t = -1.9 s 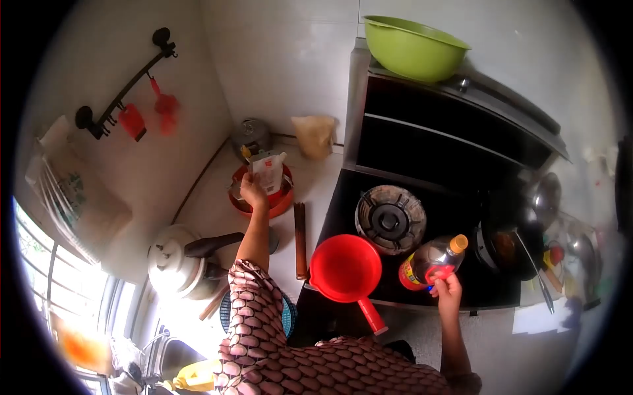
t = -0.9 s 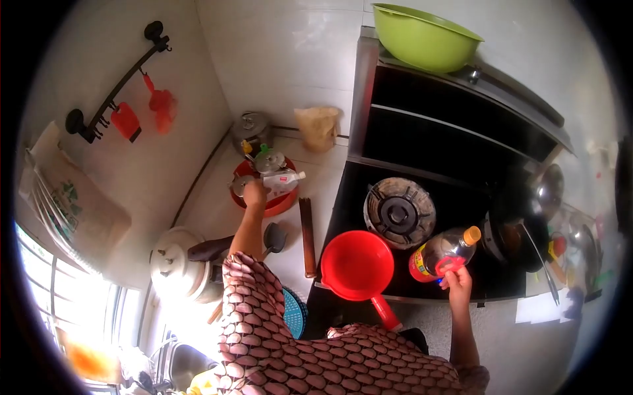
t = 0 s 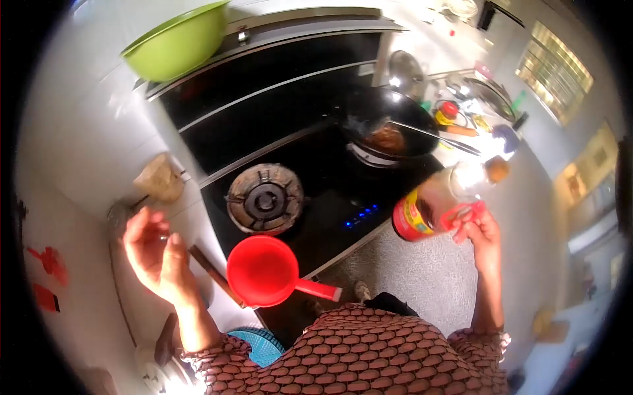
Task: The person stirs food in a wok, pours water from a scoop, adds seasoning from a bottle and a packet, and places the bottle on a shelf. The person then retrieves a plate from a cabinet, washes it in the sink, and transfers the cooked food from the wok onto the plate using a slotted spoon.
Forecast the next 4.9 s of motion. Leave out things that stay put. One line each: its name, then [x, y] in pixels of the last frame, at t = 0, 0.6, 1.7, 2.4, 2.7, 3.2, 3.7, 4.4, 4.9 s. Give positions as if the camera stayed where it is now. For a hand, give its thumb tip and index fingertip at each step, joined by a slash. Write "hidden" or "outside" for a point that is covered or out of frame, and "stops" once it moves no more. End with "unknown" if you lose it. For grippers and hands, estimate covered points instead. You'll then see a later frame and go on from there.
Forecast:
large sauce bottle with red label and handle: [443, 201] [501, 259] [502, 259] [548, 286] [569, 296] hidden hidden hidden hidden
left hand: [173, 239]/[144, 213] [511, 184]/[511, 177] [525, 213]/[526, 214] [553, 236]/[555, 236] [565, 254]/[566, 255] [571, 293]/[570, 294] [568, 305]/[567, 307] [568, 323]/[566, 324] [550, 333]/[549, 335]
right hand: [464, 224]/[464, 221] [505, 264]/[503, 263] [506, 255]/[504, 258] [550, 284]/[550, 285] [571, 295]/[571, 297] unknown

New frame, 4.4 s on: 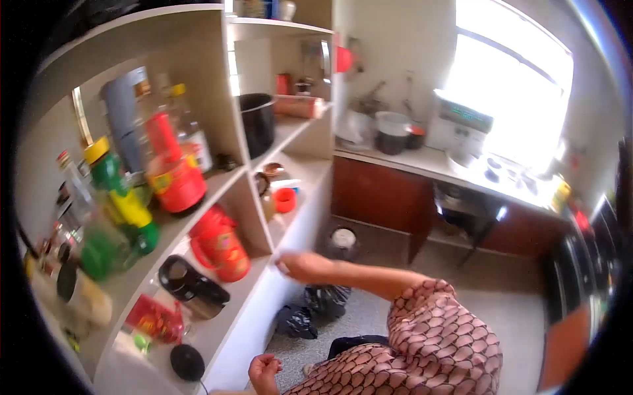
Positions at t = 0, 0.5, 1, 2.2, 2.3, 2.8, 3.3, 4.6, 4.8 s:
left hand: [272, 361]/[275, 360] [388, 303]/[387, 298] [476, 267]/[475, 264] [468, 195]/[467, 195] [471, 193]/[469, 193] [456, 220]/[454, 220] [457, 234]/[455, 233] [456, 233]/[450, 231] [458, 229]/[450, 228]
right hand: [289, 270]/[280, 261] [454, 334]/[453, 333] [469, 344]/[467, 344] [457, 223]/[455, 224] [453, 221]/[451, 223] [443, 210]/[441, 211] [441, 203]/[440, 202] [458, 215]/[456, 215] [460, 215]/[459, 216]

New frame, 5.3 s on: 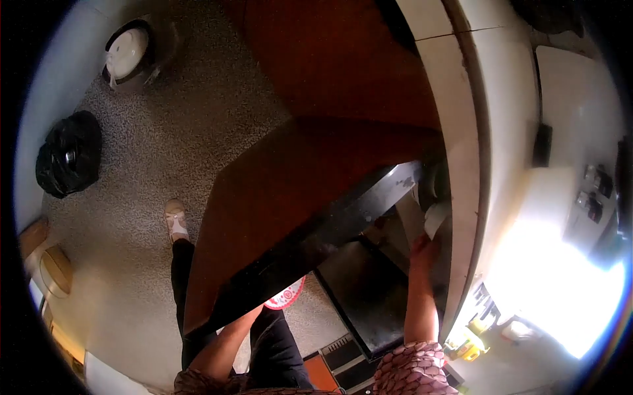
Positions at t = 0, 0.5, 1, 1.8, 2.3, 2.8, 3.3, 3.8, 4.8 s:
red and white patterned plate: [285, 293] hidden hidden [300, 311] outside outside [494, 339] [503, 316] [498, 304]
small pale bowl: [435, 219] [442, 189] [442, 184] hidden hidden hidden hidden hidden hidden
left hand: [258, 295]/[258, 271] [255, 299]/[250, 269] [265, 299]/[259, 266] [271, 316]/[283, 283] outside outside/[462, 394] [492, 344]/[497, 331] [501, 323]/[505, 312] [496, 307]/[500, 297]
right hand: [436, 238]/[430, 233] [441, 203]/[437, 200] [439, 196]/[436, 192] [317, 346]/[318, 340] [308, 383]/[308, 376] outside [457, 369]/[457, 362] [502, 306]/[507, 302] [499, 308]/[498, 303]

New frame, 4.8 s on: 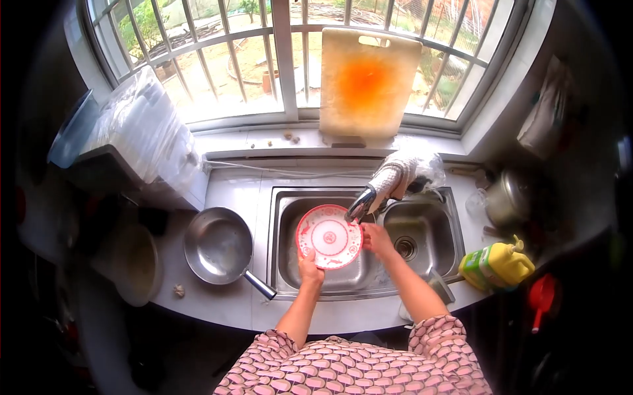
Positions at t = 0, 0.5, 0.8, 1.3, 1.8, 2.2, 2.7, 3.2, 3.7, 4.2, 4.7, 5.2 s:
red and white patterned plate: [329, 237] [332, 256] [318, 250] [285, 241] [305, 282] [314, 278] [442, 383] outside [516, 371] [525, 391] [525, 392] [525, 384]
left hand: [314, 249]/[307, 238] [324, 255]/[320, 233] [305, 257]/[304, 240] [265, 255]/[257, 232] [275, 286]/[275, 262] [281, 294]/[282, 261] outside/[428, 374] outside/[487, 389] [511, 375]/[516, 362] outside/[524, 387] outside/[525, 390] [520, 394]/[524, 381]
right hand: [367, 225]/[359, 224] [347, 236]/[332, 236] [334, 245]/[329, 235] [341, 232]/[345, 223] [335, 262]/[334, 257] [355, 341]/[354, 330] outside outside outside [492, 388]/[492, 388] [496, 387]/[498, 386] [495, 388]/[492, 386]

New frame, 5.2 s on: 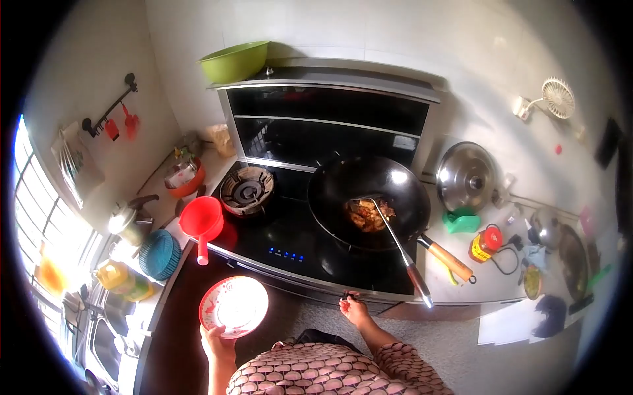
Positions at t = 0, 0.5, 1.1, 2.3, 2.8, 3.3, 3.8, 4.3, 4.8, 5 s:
red and white patterned plate: [233, 307] [240, 297] [236, 299] [252, 273] [247, 266] [242, 265] [245, 266] [240, 269] [237, 270] [228, 269]
long-handled metal slotted spoon: [395, 239] [389, 230] [410, 201] [410, 197] [428, 213] [415, 170] [387, 173] [437, 200] [390, 215] [391, 220]
left hand: [220, 329]/[212, 310] [224, 317]/[219, 299] [224, 318]/[217, 302] [237, 291]/[228, 276] [231, 282]/[225, 268] [227, 282]/[221, 268] [228, 282]/[222, 267] [226, 286]/[218, 271] [222, 287]/[216, 270] [215, 287]/[206, 272]
right hand: [347, 296]/[345, 298] [391, 279]/[394, 261] [437, 250]/[443, 247] [452, 190]/[436, 178] [445, 189]/[440, 192] [424, 153]/[425, 154] [410, 164]/[405, 163] [464, 180]/[457, 184] [418, 239]/[417, 227] [418, 243]/[415, 231]

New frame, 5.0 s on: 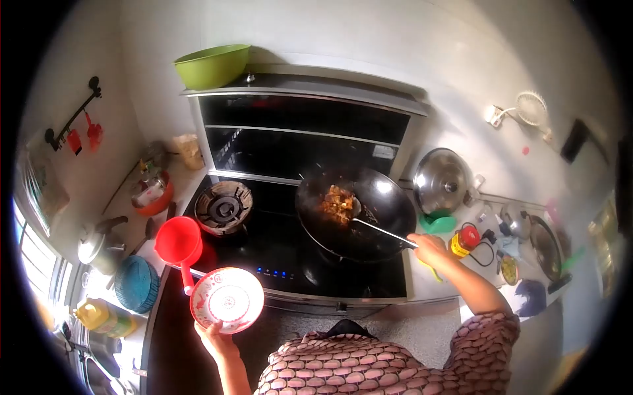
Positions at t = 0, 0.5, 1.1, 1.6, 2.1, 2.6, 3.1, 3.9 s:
red and white patterned plate: [228, 300] [247, 284] [254, 253] [329, 221] [357, 210] [355, 210] [365, 214] [259, 220]
long-handled metal slotted spoon: [378, 228] [375, 228] [386, 238] [430, 208] [429, 221] [433, 215] [455, 201] [388, 250]
left hand: [219, 323]/[202, 306] [228, 306]/[217, 285] [229, 275]/[221, 249] [307, 214]/[303, 209] [336, 204]/[331, 200] [332, 205]/[328, 200] [334, 211]/[337, 206] [219, 228]/[225, 219]
right hand: [414, 249]/[409, 238] [408, 252]/[404, 241] [422, 265]/[421, 252] [476, 244]/[472, 225] [490, 261]/[486, 240] [505, 255]/[499, 239] [525, 249]/[519, 229] [448, 256]/[436, 243]

